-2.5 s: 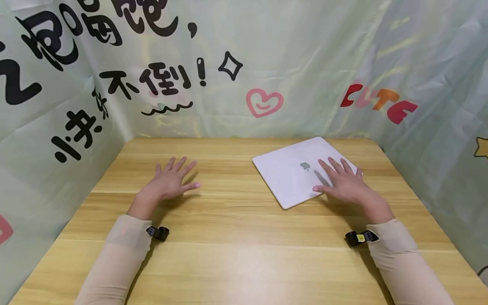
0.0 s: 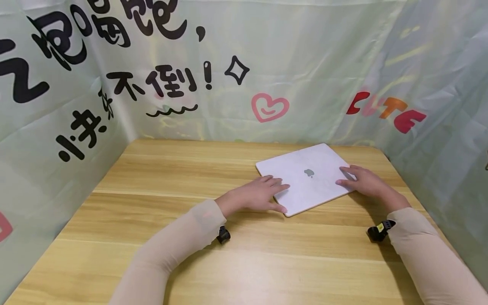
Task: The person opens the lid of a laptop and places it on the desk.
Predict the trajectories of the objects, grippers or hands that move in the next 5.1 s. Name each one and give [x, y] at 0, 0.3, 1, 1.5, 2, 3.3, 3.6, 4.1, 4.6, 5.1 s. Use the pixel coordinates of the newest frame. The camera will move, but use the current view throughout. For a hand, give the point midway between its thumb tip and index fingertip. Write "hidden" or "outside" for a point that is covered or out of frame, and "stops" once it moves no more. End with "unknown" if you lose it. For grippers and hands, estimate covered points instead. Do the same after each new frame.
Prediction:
silver Apple laptop: [309, 178] [309, 178] [306, 179] [301, 180] [296, 182] [287, 185] [286, 185] [283, 186] [275, 191] [266, 197]
left hand: [293, 198] [301, 205] [301, 204] unknown
right hand: [344, 175] [344, 176] [343, 180] [342, 187] [339, 197] [333, 200] [332, 200] [328, 202] [320, 208] [312, 213]

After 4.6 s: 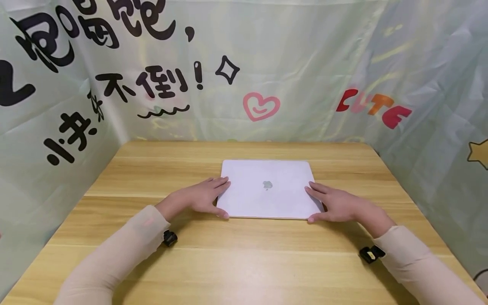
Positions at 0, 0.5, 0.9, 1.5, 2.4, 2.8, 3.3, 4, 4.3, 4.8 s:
silver Apple laptop: [268, 189] [259, 194] [254, 197] stops
left hand: [233, 199] [222, 205] [216, 209] [209, 208] [201, 207] [203, 210] [205, 213] stops
right hand: [312, 204] [304, 210] [300, 214] [277, 214] [254, 222] [254, 225] [254, 226] [255, 227] [255, 226] [259, 222]

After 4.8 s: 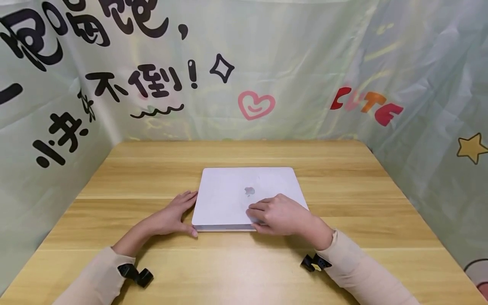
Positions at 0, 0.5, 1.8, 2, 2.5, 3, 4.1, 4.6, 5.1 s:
silver Apple laptop: [250, 198] [251, 198] [251, 197] [251, 197] [251, 195] [251, 194] [252, 187] [252, 182] [251, 177]
right hand: [257, 220] [259, 216] [257, 200] [257, 197] [257, 190] [259, 179] [258, 152] [258, 140] [257, 128]

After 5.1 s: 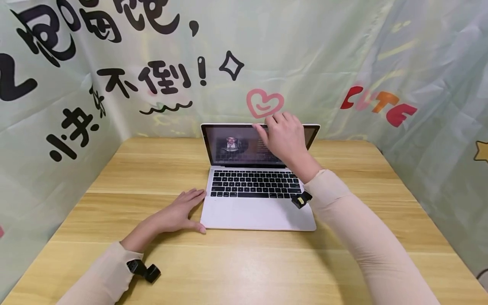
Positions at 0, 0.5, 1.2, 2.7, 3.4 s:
right hand: [267, 127] [265, 116] [264, 107] [264, 105] [269, 104]

